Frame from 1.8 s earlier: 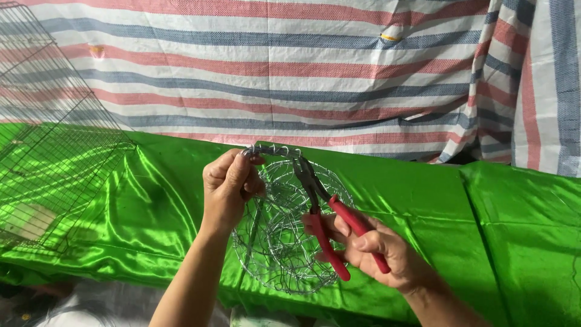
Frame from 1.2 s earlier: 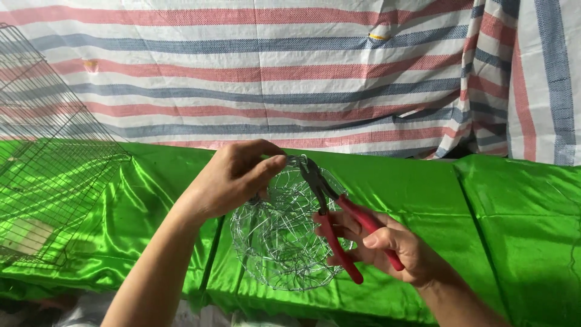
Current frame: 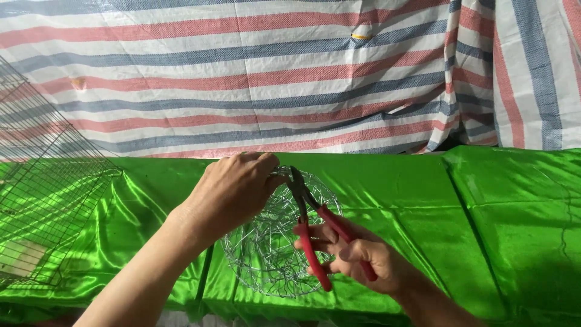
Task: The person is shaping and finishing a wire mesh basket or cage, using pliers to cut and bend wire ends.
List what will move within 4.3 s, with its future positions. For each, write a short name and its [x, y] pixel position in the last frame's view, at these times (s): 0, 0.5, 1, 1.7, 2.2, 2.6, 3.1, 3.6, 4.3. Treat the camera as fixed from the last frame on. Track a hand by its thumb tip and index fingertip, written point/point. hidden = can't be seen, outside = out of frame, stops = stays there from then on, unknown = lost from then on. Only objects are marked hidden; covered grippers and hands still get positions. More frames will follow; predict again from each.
red-handled cutting pliers: [320, 223] [330, 233] [333, 234] [331, 232] [338, 236] [337, 238] [335, 235] [333, 240] [330, 244]
left hand: [283, 178]/[269, 176] [284, 189]/[273, 189] [286, 189]/[272, 192] [287, 197]/[276, 190] [287, 195]/[275, 197] [275, 191]/[272, 199] [269, 193]/[275, 197] [272, 199]/[272, 201] [279, 202]/[279, 198]
right hand: [342, 253]/[315, 218] [353, 268]/[340, 251] [361, 268]/[325, 232] [354, 269]/[318, 223] [373, 265]/[329, 235] [373, 267]/[327, 234] [368, 264]/[326, 226] [363, 274]/[322, 229] [344, 272]/[304, 241]

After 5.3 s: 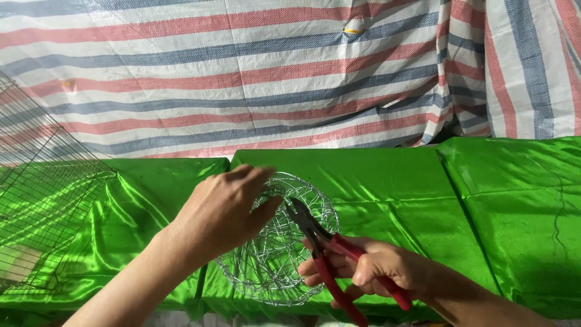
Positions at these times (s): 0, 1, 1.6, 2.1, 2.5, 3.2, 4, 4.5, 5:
silver wire cage with hook: [277, 236] [277, 247] [269, 248] [286, 242] [280, 234] [266, 234] stops
red-handled cutting pliers: [335, 253] [357, 225] [354, 213] [362, 222] [373, 227] [337, 229] [316, 212] [319, 198] [312, 204]
left hand: [278, 195]/[268, 169] [275, 216]/[288, 200] [266, 236]/[216, 213] [265, 208]/[248, 192] [267, 191]/[258, 169] [275, 259]/[273, 230] [316, 213]/[331, 200] [318, 197]/[323, 186] [313, 203]/[318, 189]
right hand: [360, 280]/[307, 246] [385, 252]/[338, 240] [370, 231]/[340, 205] [375, 243]/[349, 217] [383, 251]/[357, 238] [344, 248]/[331, 239] [333, 230]/[310, 206] [332, 202]/[320, 190] [325, 209]/[312, 197]

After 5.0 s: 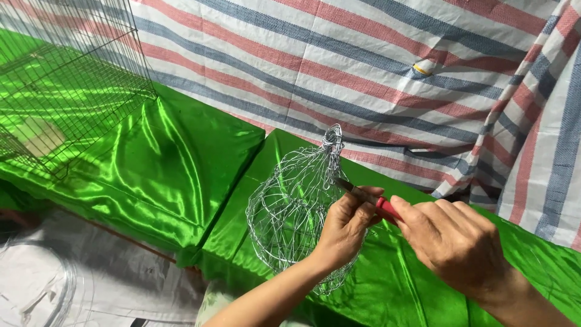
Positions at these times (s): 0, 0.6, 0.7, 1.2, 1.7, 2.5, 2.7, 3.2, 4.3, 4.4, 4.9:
red-handled cutting pliers: [379, 205] [374, 207] [375, 208] [364, 211] [364, 213] [379, 225] [376, 239] [381, 234] [369, 229] [369, 230] [362, 229]
left hand: [372, 205]/[382, 195] [372, 210]/[382, 196] [374, 210]/[382, 196] [364, 222]/[379, 195] [363, 200]/[383, 202] [376, 220]/[388, 220] [375, 234]/[384, 228] [382, 241]/[386, 233] [365, 229]/[368, 228] [364, 231]/[368, 231] [354, 231]/[361, 226]
right hand: [400, 215]/[393, 199] [403, 215]/[393, 200] [403, 217]/[393, 202] [394, 225]/[381, 212] [391, 234]/[383, 218] [397, 239]/[398, 220] [391, 254]/[390, 235] [400, 261]/[401, 247] [389, 261]/[396, 250] [390, 262]/[395, 251] [379, 262]/[387, 248]

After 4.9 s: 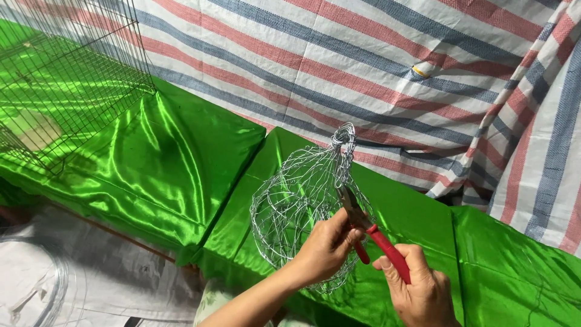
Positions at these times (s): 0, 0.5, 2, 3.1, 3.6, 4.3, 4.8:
red-handled cutting pliers: [367, 232] [364, 230] [357, 246] [345, 249] [342, 246] [361, 272] [344, 290]
left hand: [360, 234]/[366, 229] [356, 231]/[357, 234] [372, 231]/[365, 257] [358, 243]/[357, 232] [351, 247]/[348, 234] [301, 201]/[290, 173] [308, 183]/[294, 147]
right hand: [383, 265]/[391, 251] [378, 262]/[386, 242] [373, 277]/[376, 244] [338, 279]/[342, 250] [346, 281]/[342, 264] [378, 296]/[341, 284] [358, 308]/[319, 295]

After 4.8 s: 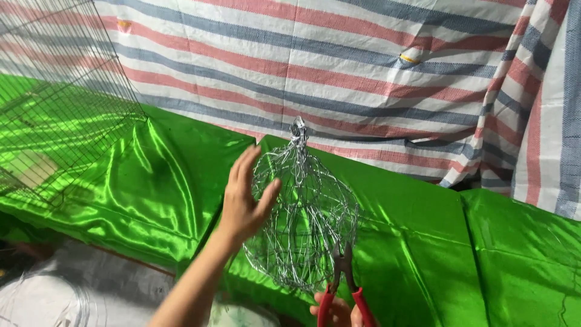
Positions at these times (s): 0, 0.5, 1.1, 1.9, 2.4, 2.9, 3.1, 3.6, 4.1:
silver wire cage with hook: [298, 213] [295, 216] [276, 190] [295, 242] [303, 248] [306, 217] [310, 217] [306, 213] [306, 213]
red-handled cutting pliers: [343, 292] [351, 303] [361, 292] [384, 268] [388, 253] [414, 259] [407, 266] [390, 264] [380, 264]
left hand: [278, 184]/[261, 150] [301, 153]/[309, 138] [295, 128]/[278, 126] [324, 195]/[322, 138] [337, 214]/[348, 168] [338, 169]/[344, 132] [347, 196]/[345, 140] [289, 235]/[274, 179] [277, 241]/[262, 193]
right hand: [359, 309]/[319, 299] [364, 297]/[325, 298] unknown

